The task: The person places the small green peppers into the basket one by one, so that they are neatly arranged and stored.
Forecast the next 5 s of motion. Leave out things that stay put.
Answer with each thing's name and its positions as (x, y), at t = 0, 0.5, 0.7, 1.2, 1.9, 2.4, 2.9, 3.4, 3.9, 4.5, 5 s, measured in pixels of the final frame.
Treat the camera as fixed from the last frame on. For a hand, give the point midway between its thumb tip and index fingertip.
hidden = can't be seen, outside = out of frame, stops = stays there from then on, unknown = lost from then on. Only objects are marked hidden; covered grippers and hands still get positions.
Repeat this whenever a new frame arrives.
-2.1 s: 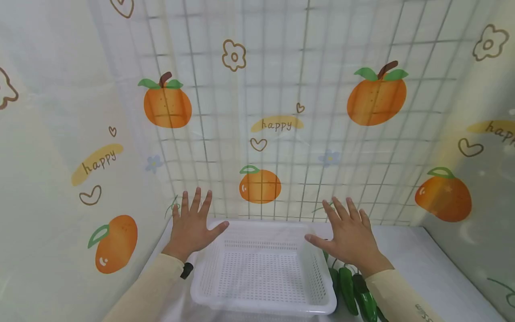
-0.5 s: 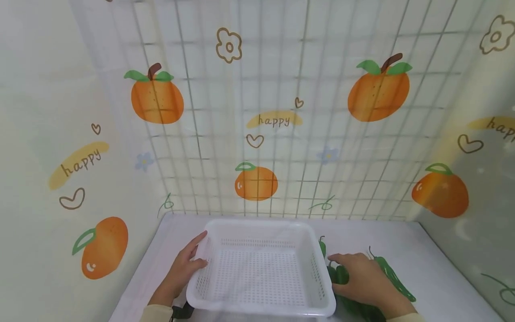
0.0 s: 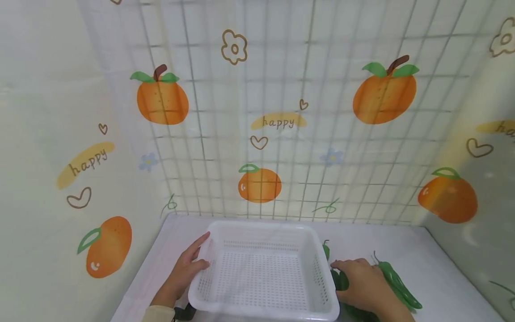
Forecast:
small green pepper: (339, 281) (338, 280) (338, 280) (338, 279) (337, 279) (336, 275) (341, 277) (347, 260) (320, 244) (267, 241) (246, 241)
right hand: (342, 277) (339, 276) (339, 276) (338, 275) (337, 273) (338, 269) (344, 265) (351, 250) (326, 228) (278, 227) (258, 226)

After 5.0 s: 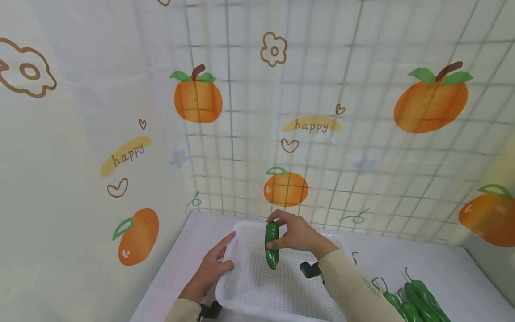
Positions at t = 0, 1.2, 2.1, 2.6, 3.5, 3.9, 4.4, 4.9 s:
small green pepper: (272, 245) (249, 264) (248, 273) (245, 275) stops
right hand: (284, 232) (263, 250) (263, 258) (262, 258) (263, 258) (269, 256) (293, 251) (331, 263)

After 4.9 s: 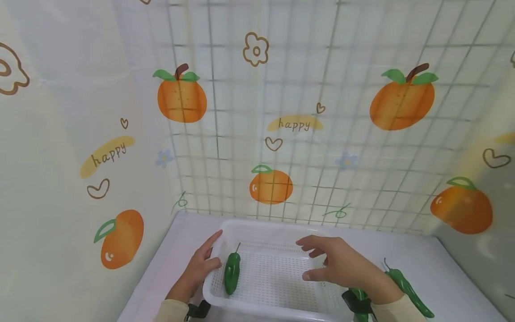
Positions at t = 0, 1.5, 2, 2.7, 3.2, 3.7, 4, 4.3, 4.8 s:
right hand: (313, 256) (366, 277) (364, 281) stops

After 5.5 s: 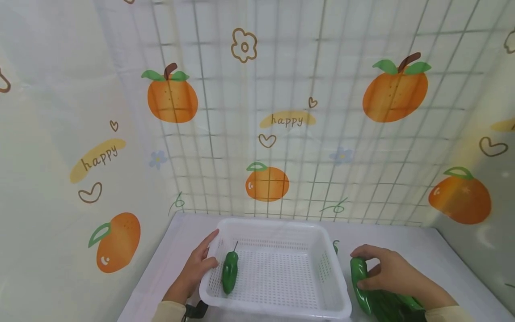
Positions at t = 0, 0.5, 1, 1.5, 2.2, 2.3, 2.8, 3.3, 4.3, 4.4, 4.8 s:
small green pepper: (360, 284) (351, 262) (320, 246) (278, 241) (250, 245) (247, 249) (247, 262) (248, 270) (243, 272) stops
right hand: (365, 266) (357, 244) (328, 228) (289, 227) (263, 231) (261, 233) (260, 247) (261, 253) stops

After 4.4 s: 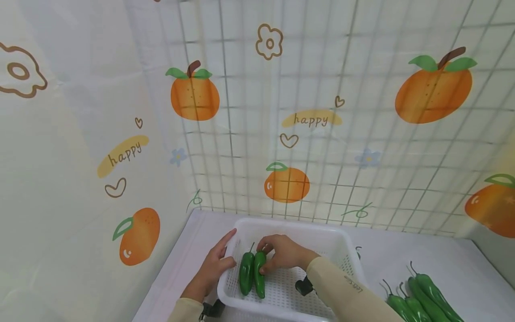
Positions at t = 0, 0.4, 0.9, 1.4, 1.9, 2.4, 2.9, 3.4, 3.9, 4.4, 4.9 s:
small green pepper: (400, 308) (400, 308) (400, 308) (400, 308) (400, 308) (400, 308) (400, 308) (400, 308) (400, 308) (400, 308) (409, 320)
right hand: (275, 257) (275, 257) (277, 256) (279, 256) (291, 255) (332, 248) (387, 272) (412, 295) (413, 300) (410, 304) (408, 308)

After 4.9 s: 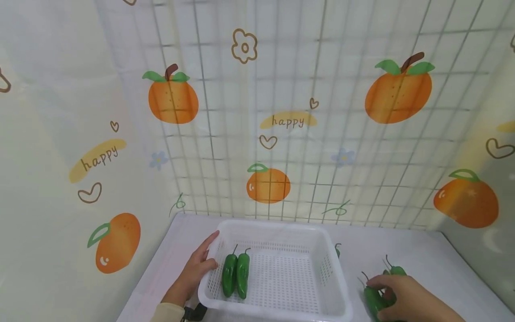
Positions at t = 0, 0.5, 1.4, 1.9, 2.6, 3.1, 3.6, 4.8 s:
small green pepper: (375, 304) (374, 306) (375, 307) (373, 303) (364, 272) (337, 246) (293, 239) (252, 255)
right hand: (383, 297) (381, 298) (377, 294) (375, 288) (373, 256) (347, 230) (309, 225) (271, 239)

